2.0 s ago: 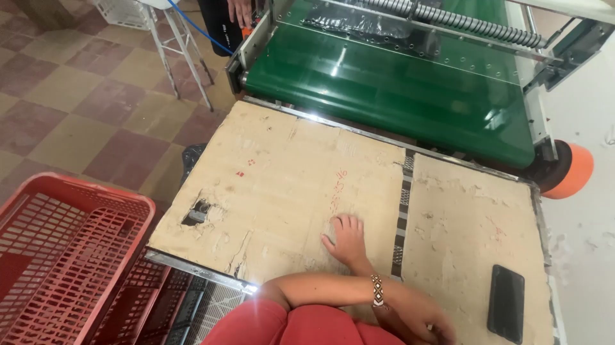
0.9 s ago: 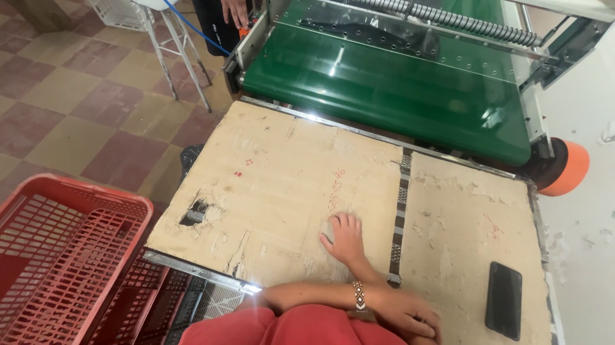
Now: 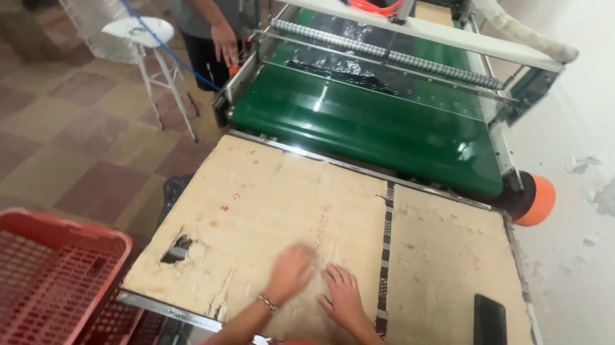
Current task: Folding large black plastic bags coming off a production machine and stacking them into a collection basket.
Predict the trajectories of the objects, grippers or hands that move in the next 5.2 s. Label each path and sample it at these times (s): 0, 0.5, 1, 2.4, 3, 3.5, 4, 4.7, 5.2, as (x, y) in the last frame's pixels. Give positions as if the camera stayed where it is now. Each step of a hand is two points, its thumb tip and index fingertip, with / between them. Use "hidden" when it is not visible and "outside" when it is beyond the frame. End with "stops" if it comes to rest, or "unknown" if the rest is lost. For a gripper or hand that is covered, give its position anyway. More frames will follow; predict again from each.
left hand: (312, 268)/(316, 255) (308, 251)/(295, 246) (299, 232)/(290, 238) (297, 231)/(289, 238) (298, 232)/(289, 239) (353, 291)/(355, 260) (341, 281)/(343, 246) (303, 231)/(304, 223) (286, 226)/(279, 237)
right hand: (318, 297)/(322, 271) (373, 281)/(401, 262) (372, 282)/(400, 262) (374, 282)/(397, 263) (375, 280)/(398, 262) (357, 267)/(384, 245) (378, 269)/(423, 245) (412, 262)/(444, 244) (397, 275)/(417, 261)

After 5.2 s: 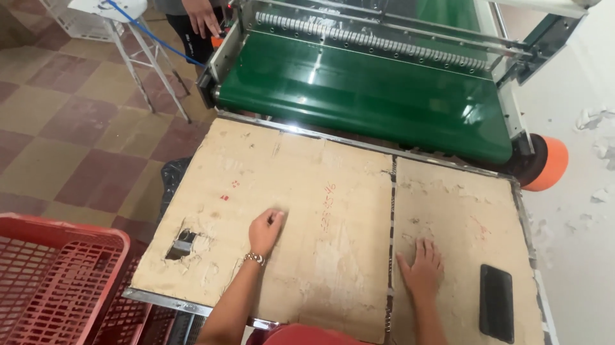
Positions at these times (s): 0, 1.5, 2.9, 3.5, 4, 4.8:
black plastic bag: (357, 13) (346, 140) (319, 185) (316, 199) (321, 210) (327, 192)
left hand: (281, 214)/(275, 226) (279, 171)/(278, 176) (203, 241)/(193, 243) (189, 262)/(185, 273) (311, 315)/(318, 288) (314, 190)/(317, 171)
right hand: (398, 253)/(419, 238) (403, 230)/(432, 212) (409, 265)/(429, 255) (421, 296)/(437, 280) (327, 321)/(320, 296) (332, 197)/(335, 178)

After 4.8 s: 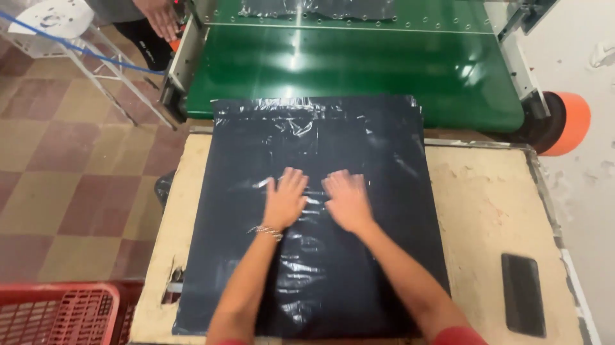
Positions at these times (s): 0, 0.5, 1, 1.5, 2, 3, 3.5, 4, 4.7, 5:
black plastic bag: (315, 213) (313, 197) (318, 200) (322, 234) (326, 238) (319, 199) (323, 224) (320, 229) (323, 224) (322, 224)
left hand: (307, 199)/(307, 177) (299, 174)/(287, 155) (289, 161)/(285, 153) (174, 153)/(201, 145) (209, 165)/(195, 151) (197, 147)/(196, 149) (220, 268)/(215, 258) (320, 260)/(318, 234) (326, 218)/(316, 188) (245, 215)/(225, 195)
right hand: (328, 202)/(327, 181) (402, 128)/(421, 121) (402, 128)/(414, 121) (425, 176)/(421, 178) (435, 173)/(429, 172) (445, 150)/(447, 147) (432, 257)/(419, 236) (316, 258)/(320, 225) (331, 209)/(341, 183) (398, 203)/(413, 181)

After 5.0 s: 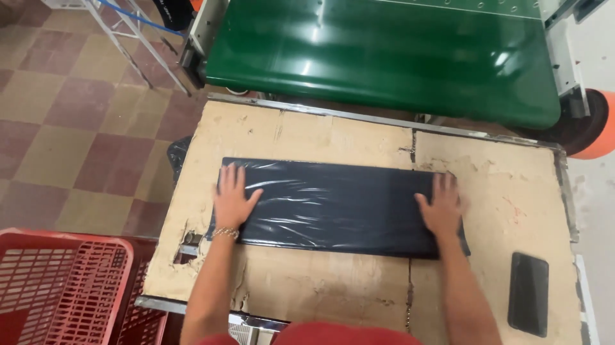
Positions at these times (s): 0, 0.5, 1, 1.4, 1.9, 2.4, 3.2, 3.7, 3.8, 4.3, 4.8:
black plastic bag: (338, 207) (337, 216) (360, 249) (374, 235) (365, 260) (362, 282) outside (45, 321) (80, 308) (106, 298) (78, 310)
left hand: (262, 190)/(243, 168) (275, 256)/(276, 258) (320, 219)/(323, 238) (316, 240)/(313, 234) (322, 249)/(315, 246) (352, 262)/(349, 256) outside outside (31, 334)/(37, 330) (89, 337)/(88, 337) outside
right hand: (418, 193)/(437, 173) (302, 268)/(306, 231) (371, 269)/(362, 272) (368, 298)/(369, 282) (392, 316)/(406, 304) (400, 277)/(403, 265) (144, 315)/(136, 302) (211, 293)/(208, 290) (220, 290)/(220, 287) (224, 291)/(228, 286) (247, 292)/(245, 286)

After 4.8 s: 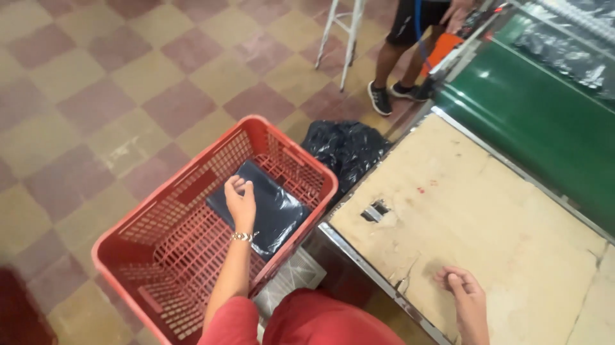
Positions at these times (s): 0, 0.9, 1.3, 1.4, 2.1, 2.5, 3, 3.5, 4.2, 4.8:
left hand: (247, 183)/(238, 178) (485, 253)/(481, 249) (486, 261)/(486, 260) (487, 260)/(483, 260) stops
right hand: (452, 275)/(444, 269) outside outside outside outside outside outside outside (564, 324)/(587, 321) (562, 324)/(585, 322)

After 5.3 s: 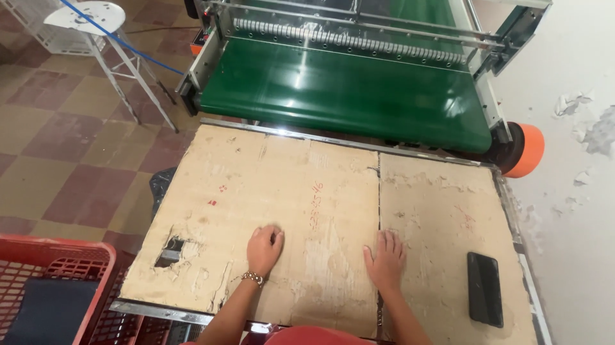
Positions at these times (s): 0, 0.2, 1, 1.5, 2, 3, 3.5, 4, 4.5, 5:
black plastic bag: (322, 13) (322, 13) (322, 13) (344, 107) (335, 225) (313, 191) (314, 195) (310, 195) (310, 198) (312, 216)
left hand: (280, 233)/(279, 238) (291, 210)/(287, 218) (290, 131)/(298, 135) (264, 162)/(267, 165) (93, 330)/(64, 325) (193, 249)/(186, 250) (203, 253)/(196, 251) (205, 259)/(198, 256) (192, 257)/(190, 245) (182, 288)/(177, 273)
right hand: (365, 248)/(381, 232) (365, 249)/(380, 233) (366, 247)/(382, 235) (385, 223)/(405, 205) (440, 326)/(432, 328) (422, 265)/(429, 270) (427, 283)/(430, 286) (425, 284)/(428, 286) (426, 280)/(437, 282) (423, 311)/(430, 314)

